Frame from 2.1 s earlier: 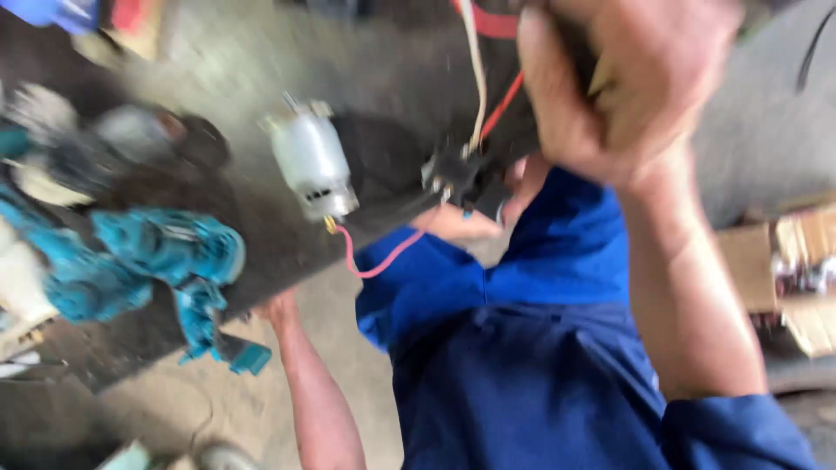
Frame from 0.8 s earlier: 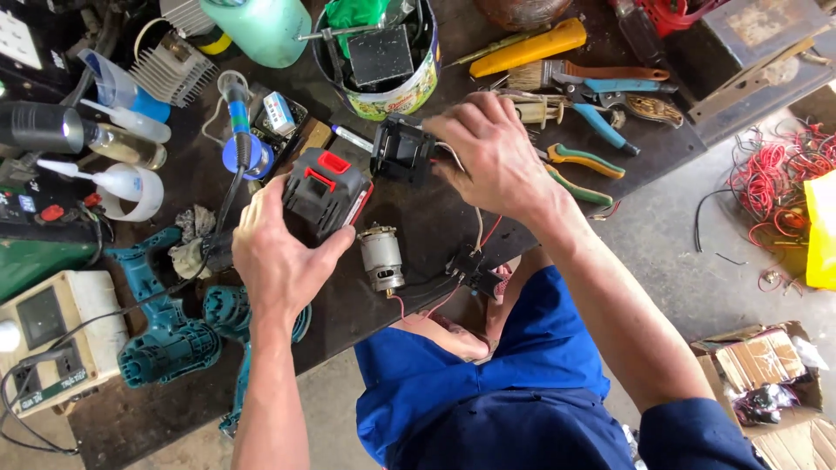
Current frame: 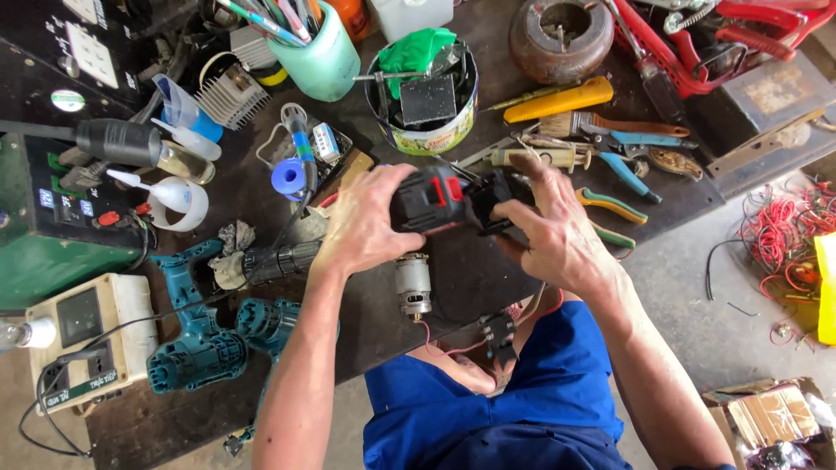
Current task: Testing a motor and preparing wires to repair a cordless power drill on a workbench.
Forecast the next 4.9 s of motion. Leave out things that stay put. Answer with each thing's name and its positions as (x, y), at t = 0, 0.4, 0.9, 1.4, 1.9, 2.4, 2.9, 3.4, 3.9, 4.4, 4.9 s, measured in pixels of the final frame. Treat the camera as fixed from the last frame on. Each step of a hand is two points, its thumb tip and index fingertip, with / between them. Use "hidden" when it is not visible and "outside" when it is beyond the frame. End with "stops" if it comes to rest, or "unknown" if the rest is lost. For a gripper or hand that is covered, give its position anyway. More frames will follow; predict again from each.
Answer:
black and red battery pack: (430, 200) (410, 180) (394, 189) (436, 194) (407, 191) (407, 191) (407, 191) (423, 201) (413, 194) stops
black battery connector plate: (494, 202) (533, 198) (522, 214) (530, 207) (510, 213) (485, 194) (471, 197) (429, 193) (419, 188) stops
left hand: (424, 240)/(416, 170) (426, 216)/(383, 168) (418, 206)/(375, 174) (431, 197)/(372, 202) (525, 253)/(515, 172) (456, 215)/(455, 158) (440, 207)/(443, 164) (384, 185)/(383, 160) (406, 193)/(384, 161) (408, 187)/(387, 163) (396, 189)/(374, 166)
right hand: (495, 234)/(494, 210) (518, 235)/(529, 210) (512, 225)/(532, 175) (499, 226)/(525, 168) (495, 240)/(517, 153) (538, 185)/(525, 163) (464, 241)/(485, 164) (445, 239)/(463, 171) (427, 238)/(444, 164) (428, 230)/(439, 162) (430, 232)/(439, 158)

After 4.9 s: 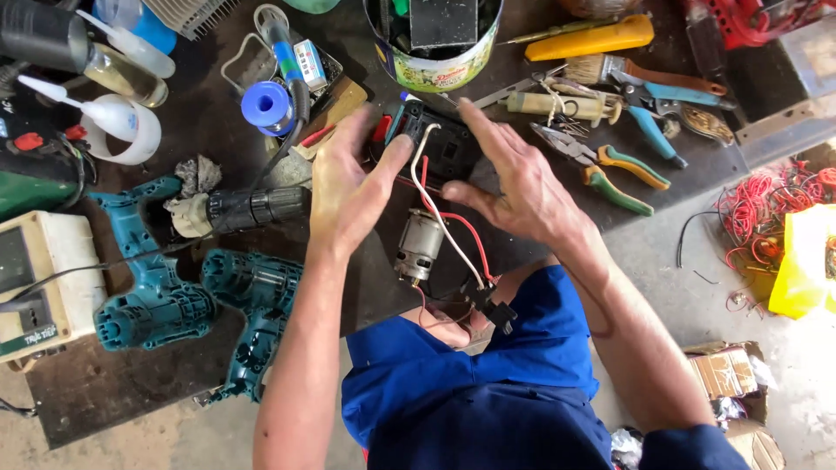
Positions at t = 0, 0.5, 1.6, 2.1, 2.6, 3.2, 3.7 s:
silver cylindrical motor: (419, 245) (426, 236) (397, 270) stops
black trigger switch with wires: (489, 303) (494, 304) (509, 299) stops
left hand: (405, 137)/(375, 107) (446, 254)/(410, 232) (416, 284)/(395, 235) stops
right hand: (440, 193)/(461, 102) (468, 355)/(476, 274) (484, 334)/(481, 296) (484, 331)/(478, 296) (481, 329)/(478, 294) (481, 323)/(483, 295) (476, 320)/(481, 295)

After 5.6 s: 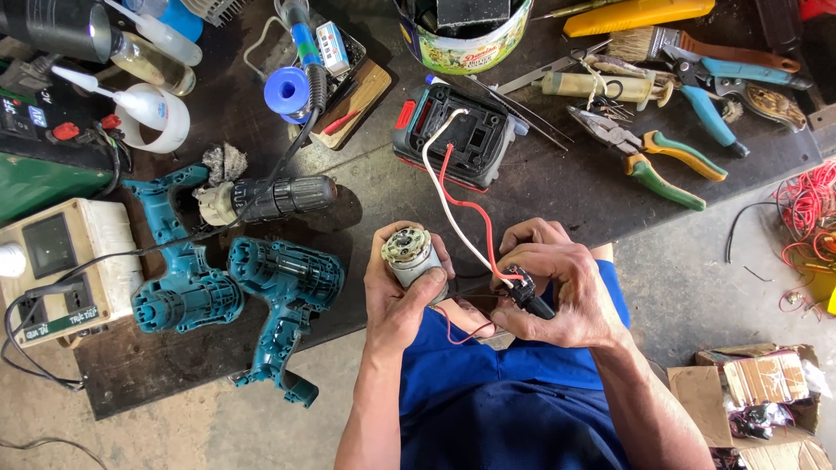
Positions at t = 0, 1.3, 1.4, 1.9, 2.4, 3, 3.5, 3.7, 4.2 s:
silver cylindrical motor: (415, 261) (403, 260) (402, 259) (405, 267) (397, 263) (410, 298) (486, 302) (483, 296) (484, 294)
black trigger switch with wires: (525, 291) (526, 291) (526, 289) (524, 287) (523, 281) (544, 289) (544, 289) (546, 294) (548, 297)
left hand: (443, 272)/(420, 229) (428, 267)/(410, 229) (423, 264)/(408, 229) (396, 274)/(402, 226) (381, 261)/(393, 222) (384, 298)/(401, 270) (535, 321)/(496, 274) (534, 310)/(495, 276) (530, 310)/(496, 277)
right hand: (494, 320)/(499, 291) (500, 326)/(497, 287) (503, 327)/(494, 280) (504, 314)/(489, 271) (534, 293)/(509, 239) (558, 324)/(568, 287) (570, 311)/(566, 283) (574, 319)/(555, 285) (573, 313)/(554, 293)

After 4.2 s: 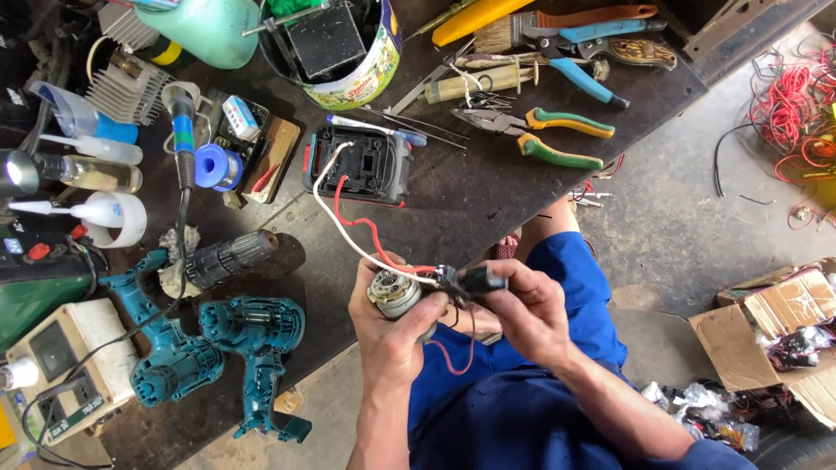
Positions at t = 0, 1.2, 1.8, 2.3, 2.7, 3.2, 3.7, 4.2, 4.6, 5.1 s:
silver cylindrical motor: (397, 295) (336, 311) stops
black trigger switch with wires: (466, 282) (437, 305) stops
left hand: (443, 299)/(406, 277) (369, 301)/(351, 287) (369, 301)/(352, 286) (370, 300)/(353, 285) (371, 301)/(354, 286) stops
right hand: (490, 291)/(473, 277) (423, 348)/(409, 317) (417, 339)/(409, 313) (419, 337)/(412, 313) (418, 335)/(413, 314) (414, 336)/(413, 317) (415, 335)/(413, 320) (415, 338)/(407, 311) stops

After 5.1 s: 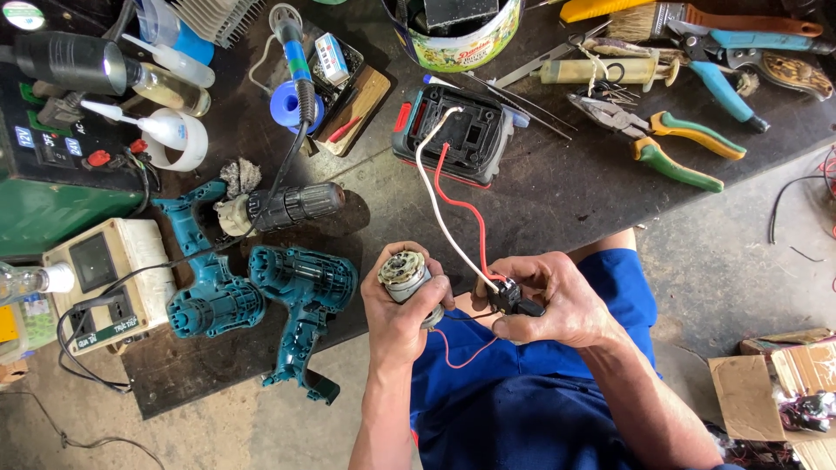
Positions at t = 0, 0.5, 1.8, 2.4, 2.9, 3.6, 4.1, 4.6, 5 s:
right hand: (489, 330)/(478, 296) (487, 327)/(477, 298) (486, 327)/(474, 297) (486, 327)/(475, 297) (492, 329)/(474, 286) (486, 329)/(473, 294) (486, 327)/(475, 298) (485, 324)/(475, 297) (498, 333)/(468, 281)

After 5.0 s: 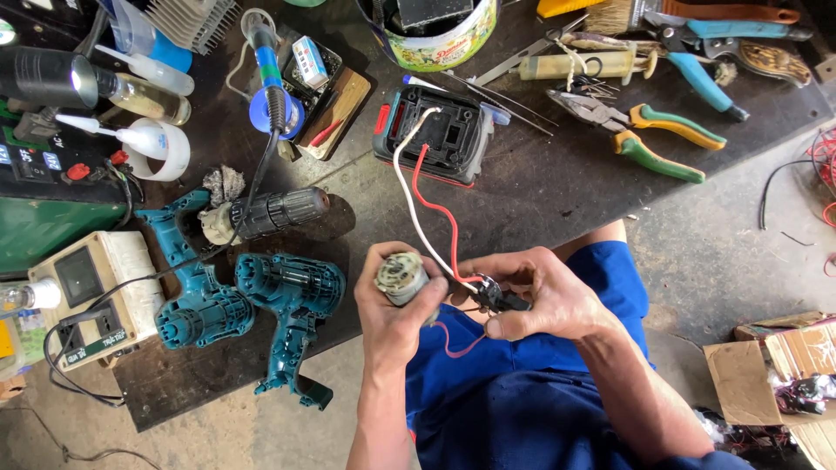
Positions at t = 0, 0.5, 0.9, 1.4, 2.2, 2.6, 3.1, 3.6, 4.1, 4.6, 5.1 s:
silver cylindrical motor: (404, 281) (430, 295) (429, 293) (437, 295) (417, 301) (415, 310) (383, 298) stops
black trigger switch with wires: (498, 296) (505, 304) (501, 277) (503, 277) (490, 307) (483, 307) (478, 299) (477, 297) stops
left hand: (443, 283)/(420, 261) (486, 304)/(449, 279) (482, 290)/(446, 276) (494, 289)/(458, 280) (473, 312)/(441, 290) (466, 318)/(434, 291) (419, 291)/(396, 279) stops
right hand: (484, 332)/(454, 281) (532, 281)/(496, 271) (538, 282)/(515, 280) (520, 295)/(524, 300) (524, 324)/(471, 295) (479, 338)/(455, 311) (468, 334)/(446, 298) (467, 332)/(447, 295) (466, 329)/(450, 296) (464, 329)/(449, 297) (458, 321)/(447, 293)

